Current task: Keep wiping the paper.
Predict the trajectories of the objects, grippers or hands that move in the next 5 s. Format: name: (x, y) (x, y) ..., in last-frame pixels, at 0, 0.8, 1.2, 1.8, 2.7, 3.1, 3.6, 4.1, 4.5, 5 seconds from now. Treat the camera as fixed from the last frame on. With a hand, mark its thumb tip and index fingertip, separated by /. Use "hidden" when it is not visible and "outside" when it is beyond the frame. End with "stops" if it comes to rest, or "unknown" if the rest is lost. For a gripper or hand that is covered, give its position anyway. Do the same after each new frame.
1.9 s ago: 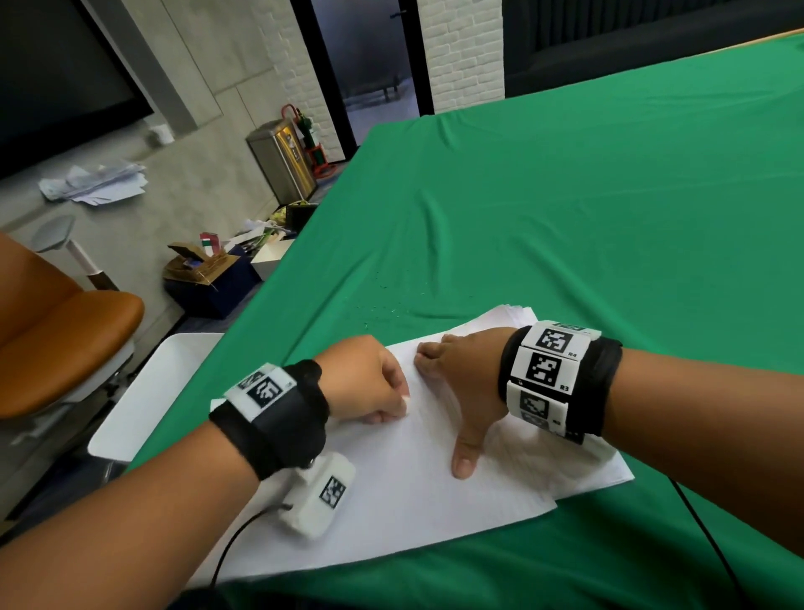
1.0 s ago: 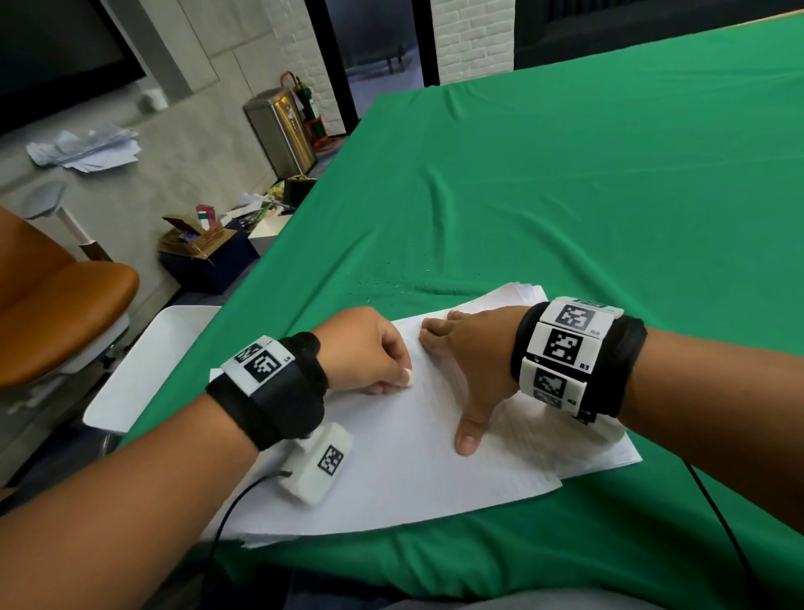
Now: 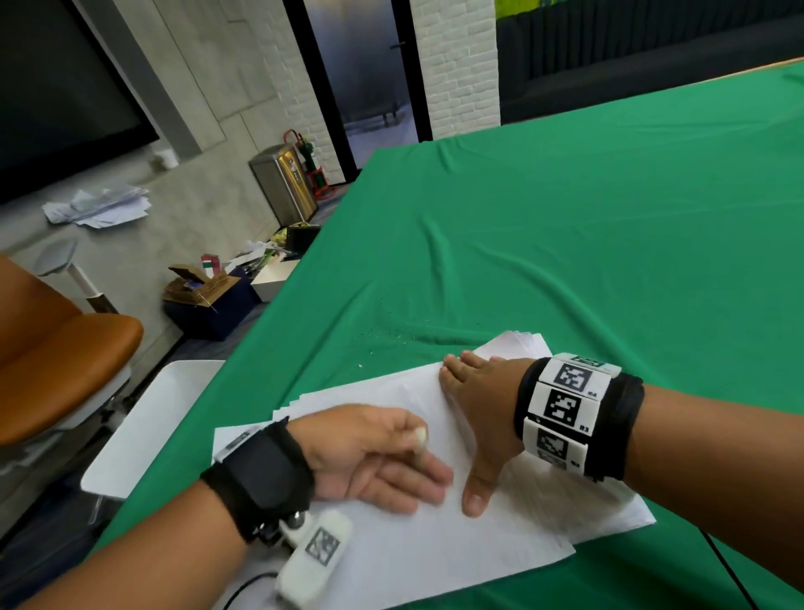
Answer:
small white eraser: (420, 435) (409, 396) (416, 416) (427, 450) (422, 455) (419, 457) (313, 396) (329, 404) stops
left hand: (423, 434)/(422, 437) (406, 402)/(402, 400) (410, 411)/(405, 407) (417, 457)/(415, 452) (422, 466)/(417, 462) (416, 456)/(418, 452) (313, 398)/(316, 386) (329, 402)/(330, 392) stops
right hand: (464, 501)/(444, 357) (470, 504)/(422, 373) (469, 503)/(424, 372) (473, 509)/(423, 376) (472, 511)/(423, 377) (468, 511)/(421, 375) (429, 465)/(428, 387) (405, 456)/(399, 465) (382, 434)/(392, 452) (389, 430)/(390, 447)

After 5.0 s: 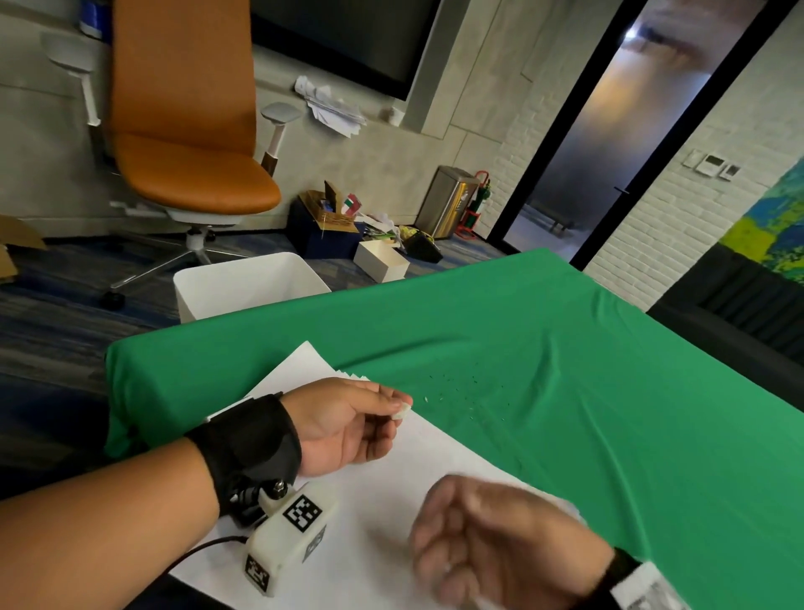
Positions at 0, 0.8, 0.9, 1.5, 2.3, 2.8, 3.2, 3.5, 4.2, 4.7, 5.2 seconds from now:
small white eraser: (401, 411) (407, 405) (416, 414) (412, 472) (406, 517) (407, 506) (400, 524) (370, 591) (414, 455) (392, 406) (391, 405)
left hand: (402, 411)/(408, 404) (410, 405)/(420, 405) (417, 414)/(427, 415) (416, 472)/(417, 462) (406, 511)/(413, 509) (412, 500)/(413, 506) (406, 517)/(407, 522) (382, 574)/(384, 576) (412, 455)/(411, 456) (386, 406)/(391, 406) (386, 408)/(388, 406)
right hand: (454, 495)/(428, 503) outside/(462, 462) (456, 602)/(456, 458) (441, 585)/(453, 438) (436, 590)/(453, 435) (435, 591)/(451, 436) (436, 591)/(452, 434) (438, 594)/(453, 435) (435, 595)/(452, 439) (419, 569)/(412, 554) (466, 425)/(470, 410)

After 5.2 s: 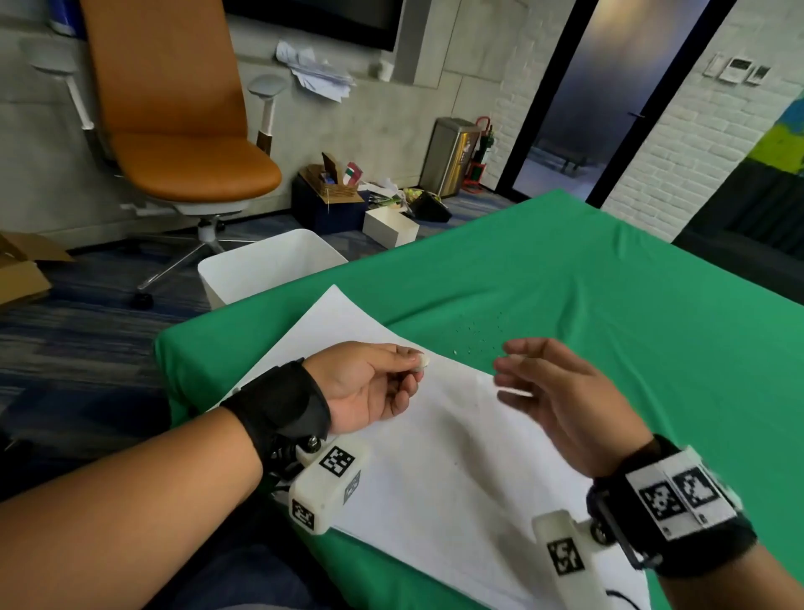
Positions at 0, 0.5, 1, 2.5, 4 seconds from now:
small white eraser: (423, 360) (423, 361) (423, 362) (464, 397) (455, 451)
left hand: (419, 364)/(421, 361) (422, 365)/(421, 361) (422, 367)/(420, 363) (461, 397)/(470, 390) (453, 451)/(461, 445)
right hand: (498, 369)/(500, 356) (531, 362)/(530, 352) (544, 365)/(538, 353) (472, 519)/(492, 405) (474, 528)/(495, 402)

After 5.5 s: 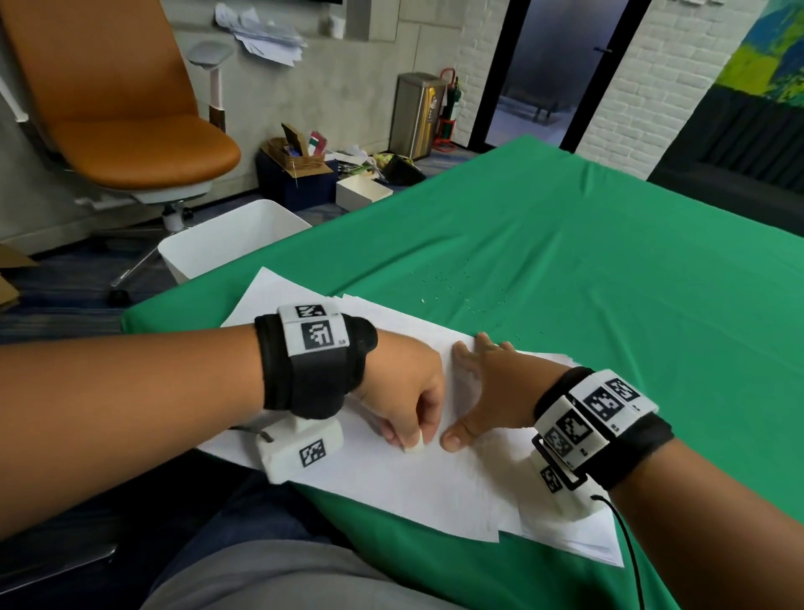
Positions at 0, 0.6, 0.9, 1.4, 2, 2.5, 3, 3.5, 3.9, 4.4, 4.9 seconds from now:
small white eraser: (413, 444) (418, 349) (395, 321) (385, 317) (387, 318) (389, 321) (404, 405) (419, 413) (418, 424) (413, 475) (416, 420)
left hand: (419, 434)/(425, 436) (418, 350)/(424, 346) (395, 323)/(400, 315) (385, 316)/(394, 308) (385, 319)/(397, 309) (389, 324)/(395, 309) (401, 411)/(407, 403) (418, 419)/(417, 416) (415, 428)/(417, 428) (411, 473)/(415, 471) (414, 427)/(416, 424)
right hand: (443, 452)/(460, 345) (438, 448)/(460, 332) (414, 432)/(410, 370) (489, 305)/(487, 295) (483, 282)/(478, 286) (425, 437)/(433, 360) (433, 475)/(435, 349) (441, 491)/(446, 365) (442, 495)/(446, 355) stops

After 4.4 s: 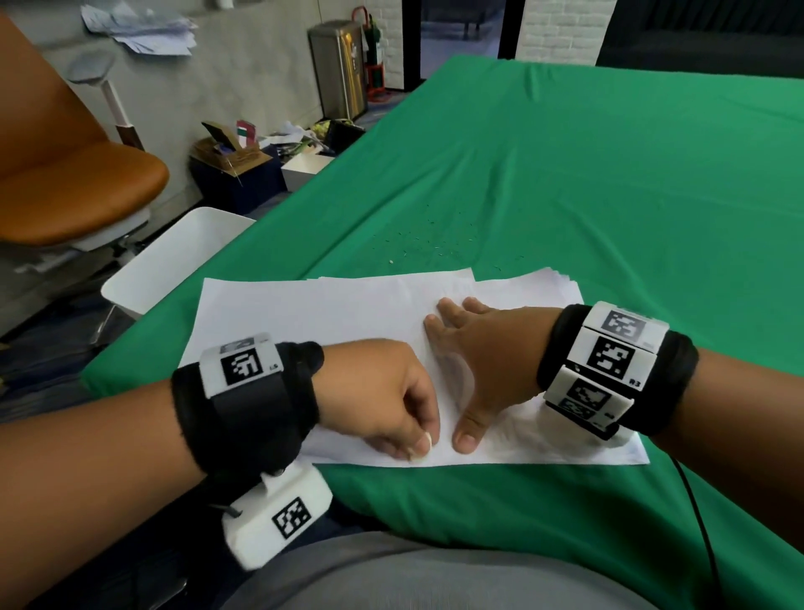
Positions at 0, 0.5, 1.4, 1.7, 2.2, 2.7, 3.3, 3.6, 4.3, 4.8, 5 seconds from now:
small white eraser: (426, 441) (415, 386) (435, 346) (412, 316) (395, 292) (406, 295) (410, 308) (412, 357) (409, 327) (418, 370) (422, 390)
left hand: (424, 440)/(427, 437) (415, 394)/(416, 390) (433, 339)/(435, 345) (415, 314)/(417, 321) (394, 290)/(398, 296) (404, 297)/(405, 290) (406, 305)/(402, 303) (407, 353)/(407, 349) (404, 323)/(402, 322) (418, 364)/(417, 363) (418, 384)/(421, 381)
right hand: (460, 452)/(431, 310) (463, 454)/(431, 312) (457, 447)/(452, 294) (454, 444)/(453, 292) (425, 421)/(447, 296) (445, 416)/(446, 311) (445, 421)/(445, 294) stops

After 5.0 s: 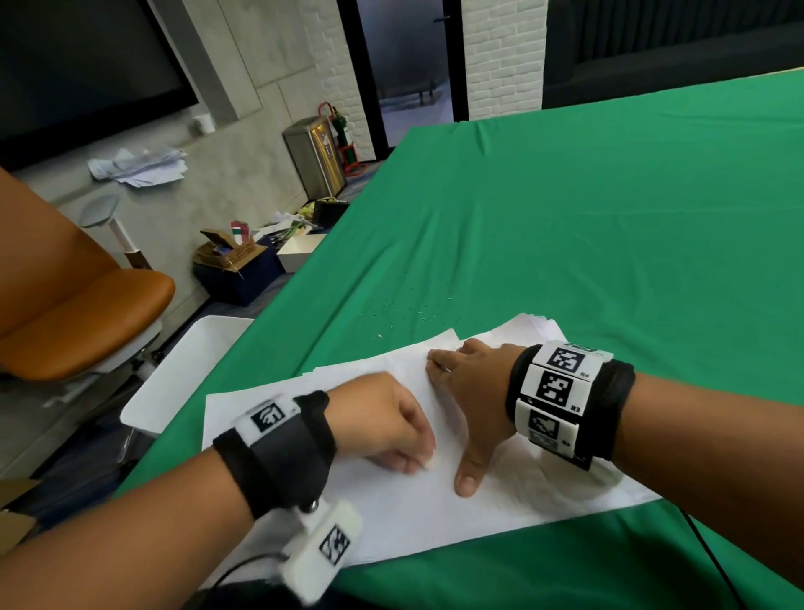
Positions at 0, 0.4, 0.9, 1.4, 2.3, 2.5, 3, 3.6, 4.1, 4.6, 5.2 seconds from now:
small white eraser: (427, 462) (405, 399) (324, 362) (326, 361) (322, 268) (386, 326) hidden hidden hidden (418, 390) (411, 378)
left hand: (423, 456)/(425, 452) (403, 399)/(402, 397) (324, 360)/(333, 348) (324, 360)/(335, 348) (316, 271)/(327, 258) (385, 327)/(385, 318) (405, 372)/(406, 373) (405, 358)/(403, 364) (405, 356)/(404, 365) (409, 391)/(413, 391) (407, 373)/(412, 376)
right hand: (456, 491)/(434, 359) (454, 490)/(434, 355) (386, 486)/(410, 457) (387, 335)/(388, 332) (444, 445)/(424, 357) (449, 451)/(433, 374) (455, 467)/(423, 351) (454, 467)/(420, 351) (455, 467)/(423, 351) stops

